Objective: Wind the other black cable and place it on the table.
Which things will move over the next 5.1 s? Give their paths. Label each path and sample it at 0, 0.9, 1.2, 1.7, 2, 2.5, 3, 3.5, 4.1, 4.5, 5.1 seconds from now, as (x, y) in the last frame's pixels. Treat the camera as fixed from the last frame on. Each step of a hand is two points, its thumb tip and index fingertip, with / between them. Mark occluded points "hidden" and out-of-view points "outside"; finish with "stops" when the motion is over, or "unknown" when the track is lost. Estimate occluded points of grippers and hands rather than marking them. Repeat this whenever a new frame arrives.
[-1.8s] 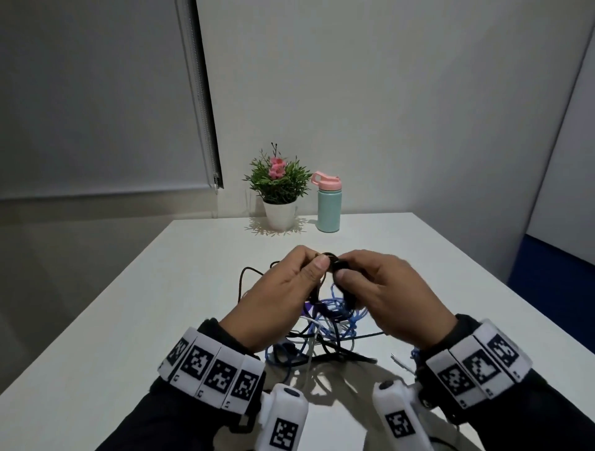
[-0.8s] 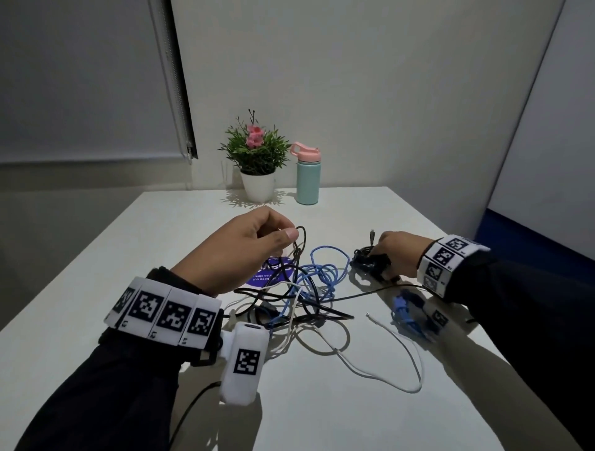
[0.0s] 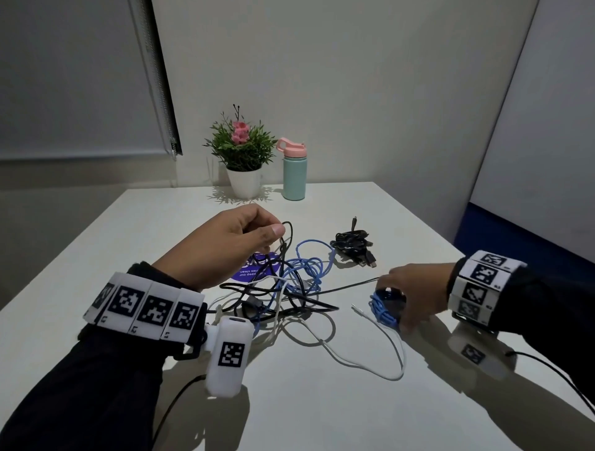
small coiled blue cable: (386, 308) (321, 236) stops
thick black cable: (284, 302) (271, 298) (263, 178) (286, 141) (264, 116) (280, 123) (238, 185) (254, 176) (264, 151) (272, 194) (274, 164)
left hand: (281, 224)/(282, 231) (265, 213)/(266, 215) (277, 239)/(278, 226) (265, 225)/(278, 228) (258, 196)/(244, 176) (230, 196)/(232, 202) (182, 195)/(205, 165) (208, 191)/(238, 183) (215, 185)/(217, 208) (263, 200)/(282, 212) (269, 184)/(269, 228)
right hand: (401, 334)/(381, 295) (300, 311)/(308, 306) (304, 161)/(287, 169) (349, 118)/(313, 122) (364, 117)/(330, 92) (430, 84)/(403, 67) (316, 195)/(318, 158) (283, 194)/(271, 198) (336, 159)/(326, 170) (280, 207)/(266, 194) (314, 177)/(307, 201)

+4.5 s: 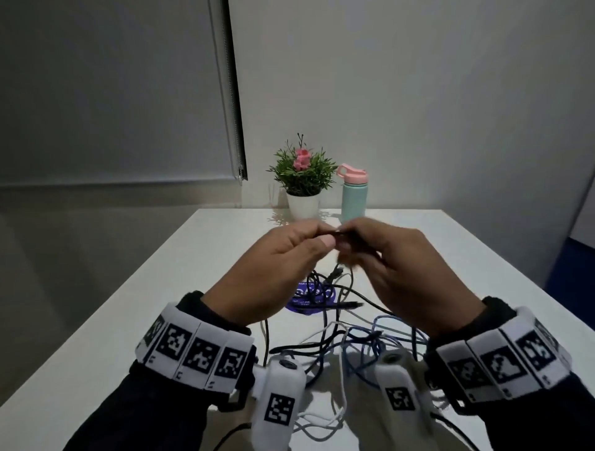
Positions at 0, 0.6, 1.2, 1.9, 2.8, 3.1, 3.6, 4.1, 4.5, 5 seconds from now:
thick black cable: (342, 239) (348, 217) (324, 251) (292, 231) (299, 203) (284, 224) (290, 249) (311, 280) (325, 288) (346, 257)
left hand: (327, 237)/(347, 251) (344, 236)/(340, 282) (317, 221)/(326, 239) (260, 177)/(260, 148) (259, 161)/(318, 163) (233, 151)/(282, 140) (297, 207)/(304, 200) (310, 202)/(309, 289) (335, 217)/(335, 279) (325, 230)/(341, 246)
right hand: (344, 244)/(329, 230) (382, 214)/(372, 238) (351, 245)/(348, 246) (309, 294)/(319, 299) (369, 213)/(355, 213) (317, 265)/(298, 245) (321, 285)/(312, 277) (314, 274)/(299, 254) (328, 259)/(313, 256) (355, 224)/(347, 219)

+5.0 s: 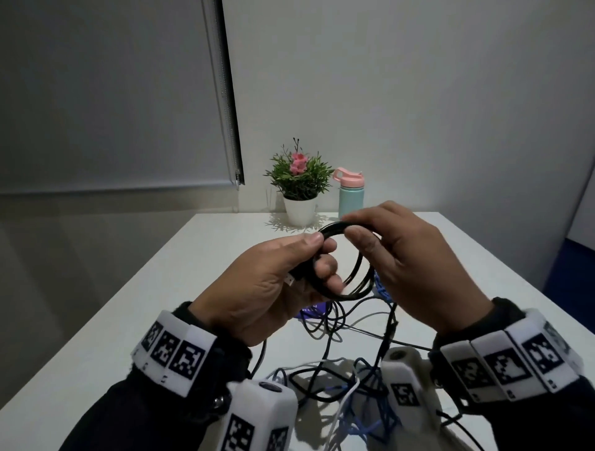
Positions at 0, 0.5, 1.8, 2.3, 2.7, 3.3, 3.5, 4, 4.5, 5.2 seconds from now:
thick black cable: (339, 261) (332, 272) (319, 262) (304, 254) (337, 265) (317, 269) (315, 265) (311, 302) (317, 284) (304, 272)
left hand: (318, 235)/(335, 251) (336, 252)/(329, 272) (329, 240)/(323, 259) (282, 220)/(286, 247) (311, 235)/(330, 254) (306, 212)/(308, 254) (301, 211)/(312, 245) (332, 243)/(311, 284) (323, 227)/(317, 257) (304, 225)/(300, 249)
right hand: (348, 228)/(341, 223) (343, 254)/(325, 250) (326, 265)/(333, 278) (344, 237)/(333, 243) (365, 216)/(353, 228) (347, 228)/(332, 234) (325, 252)/(317, 262) (309, 290)/(308, 281) (348, 243)/(339, 240) (313, 273)/(302, 262)

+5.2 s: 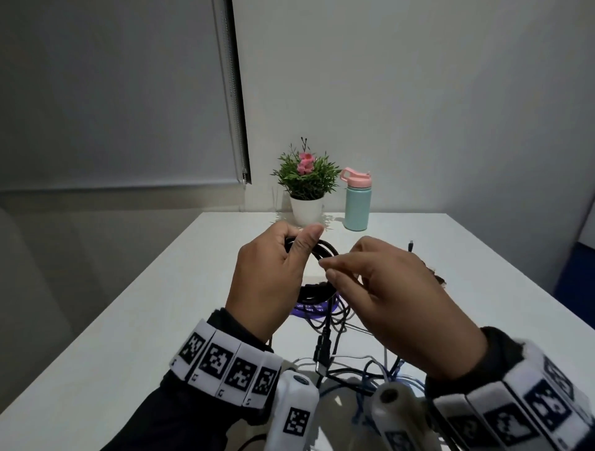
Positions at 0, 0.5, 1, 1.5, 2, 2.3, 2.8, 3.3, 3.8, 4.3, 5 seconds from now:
thick black cable: (314, 272) (321, 273) (335, 279) (326, 261) (311, 266) (336, 261) (334, 262) (329, 262) (327, 262) (324, 261) (316, 269)
left hand: (315, 225)/(310, 250) (320, 221)/(320, 244) (342, 243)/(332, 266) (319, 222)/(330, 242) (302, 221)/(301, 254) (316, 227)/(332, 243) (326, 234)/(341, 243) (314, 226)/(325, 237) (313, 228)/(320, 227) (304, 223)/(311, 231) (299, 228)/(318, 226)
right hand: (324, 274)/(312, 263) (332, 278)/(324, 263) (348, 264)/(356, 251) (345, 252)/(344, 272) (362, 249)/(348, 257) (369, 240)/(350, 242) (345, 264)/(339, 253) (335, 262)/(324, 260) (334, 270)/(331, 266) (334, 272)/(327, 247) (327, 271)/(329, 248)

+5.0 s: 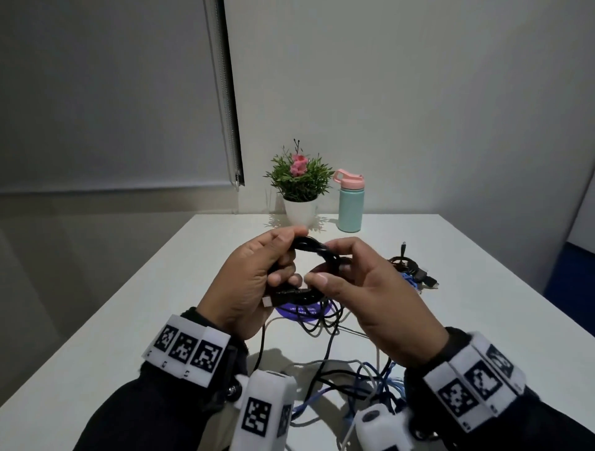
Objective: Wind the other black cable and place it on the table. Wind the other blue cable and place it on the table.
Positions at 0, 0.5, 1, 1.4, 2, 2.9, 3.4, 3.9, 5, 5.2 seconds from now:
thick black cable: (307, 272) (393, 273) (400, 310) stops
long loose blue cable: (372, 391) (372, 391) (372, 391) (393, 395) (399, 333) (430, 309) (385, 345) (355, 343) (363, 379) (378, 375)
left hand: (289, 231)/(308, 229) (299, 308)/(309, 310) (298, 380)/(301, 361) (383, 416)/(389, 353) (332, 306)/(323, 302) (386, 363)/(362, 287) (377, 356)/(383, 340) (316, 319)/(337, 322) (388, 373)/(389, 350) (357, 343)/(376, 336)
right hand: (317, 274)/(319, 251) (409, 259)/(410, 248) (409, 320)/(416, 324) (406, 347)/(396, 363) (468, 298)/(444, 298) (496, 294)/(468, 293) (419, 324)/(390, 331) (441, 318)/(428, 323) (403, 386)/(391, 374) (413, 391)/(418, 386)

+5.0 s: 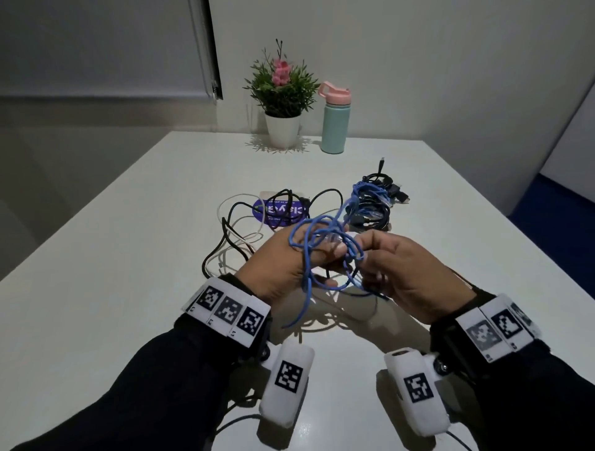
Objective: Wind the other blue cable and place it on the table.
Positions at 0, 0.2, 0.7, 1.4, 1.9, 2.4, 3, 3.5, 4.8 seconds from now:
long loose blue cable: (325, 251) (339, 248) (350, 260) (341, 234) (356, 270) (345, 237) (342, 226) (346, 230) (313, 188)
left hand: (349, 249)/(352, 233) (326, 231)/(343, 223) (318, 239)/(342, 207) (302, 211)/(302, 226) (332, 226)/(351, 231) (326, 218)/(330, 219) (306, 215)/(300, 213) (298, 206)/(310, 228) (220, 148)/(228, 163)
right hand: (361, 263)/(352, 254) (369, 265)/(374, 260) (368, 230)/(369, 244) (415, 195)/(417, 221) (397, 207)/(380, 226) (373, 231)/(371, 247) (422, 197)/(414, 207) (433, 194)/(444, 208) (425, 166)/(392, 165)

